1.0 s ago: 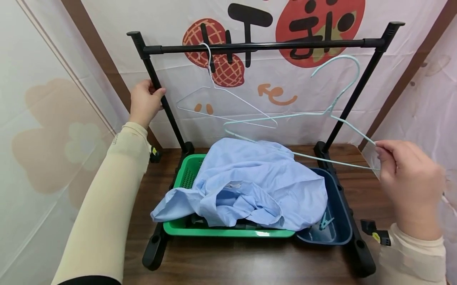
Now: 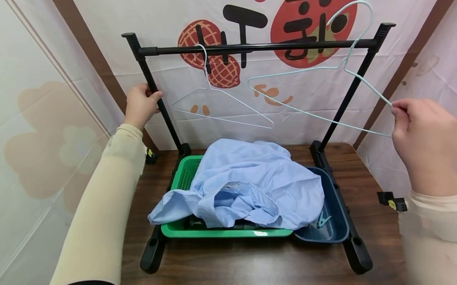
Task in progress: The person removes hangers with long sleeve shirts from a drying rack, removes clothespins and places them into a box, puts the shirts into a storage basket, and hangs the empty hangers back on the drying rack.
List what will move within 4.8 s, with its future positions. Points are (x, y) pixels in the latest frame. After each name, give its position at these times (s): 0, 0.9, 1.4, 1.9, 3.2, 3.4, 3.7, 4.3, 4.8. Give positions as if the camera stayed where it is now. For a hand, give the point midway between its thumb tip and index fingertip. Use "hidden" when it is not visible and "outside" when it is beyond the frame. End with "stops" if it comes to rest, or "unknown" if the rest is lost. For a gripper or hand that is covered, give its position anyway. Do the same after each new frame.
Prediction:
mint green wire hanger: (332, 85) (313, 81) (301, 92) (301, 98) stops
left hand: (152, 92) (153, 94) (153, 94) (154, 96) (156, 99) (156, 100) stops
right hand: (388, 103) (353, 92) (341, 101) (337, 108) (345, 113) (341, 123) (333, 138) (317, 158) (313, 160)

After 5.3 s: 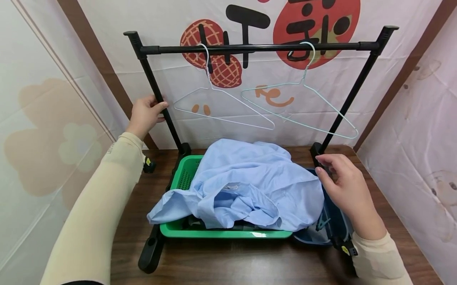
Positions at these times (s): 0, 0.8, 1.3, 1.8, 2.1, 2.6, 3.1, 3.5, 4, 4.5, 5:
light blue shirt: (246, 186) (246, 186) (246, 186) (246, 186) (245, 185) (244, 186) (245, 188) (244, 185) (238, 189) (235, 190) (235, 191)
left hand: (159, 102) (160, 121) (185, 143) (201, 151) (205, 153) (209, 153) (205, 151) (197, 144) (197, 174) (196, 216) (198, 217)
right hand: (308, 164) (302, 168) (293, 164) (282, 157) (276, 158) (271, 162) (274, 158) (275, 152) (263, 178) (247, 213) (244, 221)

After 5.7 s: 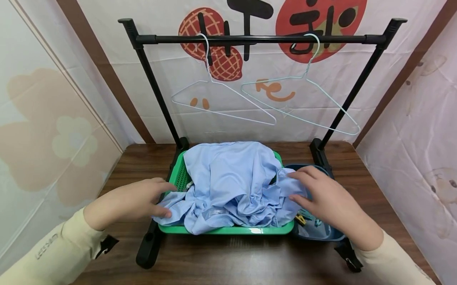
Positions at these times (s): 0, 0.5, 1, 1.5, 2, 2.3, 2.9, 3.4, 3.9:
light blue shirt: (233, 188) (233, 187) (234, 186) (233, 203) (233, 202) (231, 194) (231, 197) (230, 196) hidden
left hand: (169, 203) (178, 197) (194, 196) (207, 197) (206, 209) (207, 201) (208, 196) (209, 197) unknown
right hand: (278, 190) (267, 195) (244, 184) (242, 209) (242, 213) (243, 203) stops

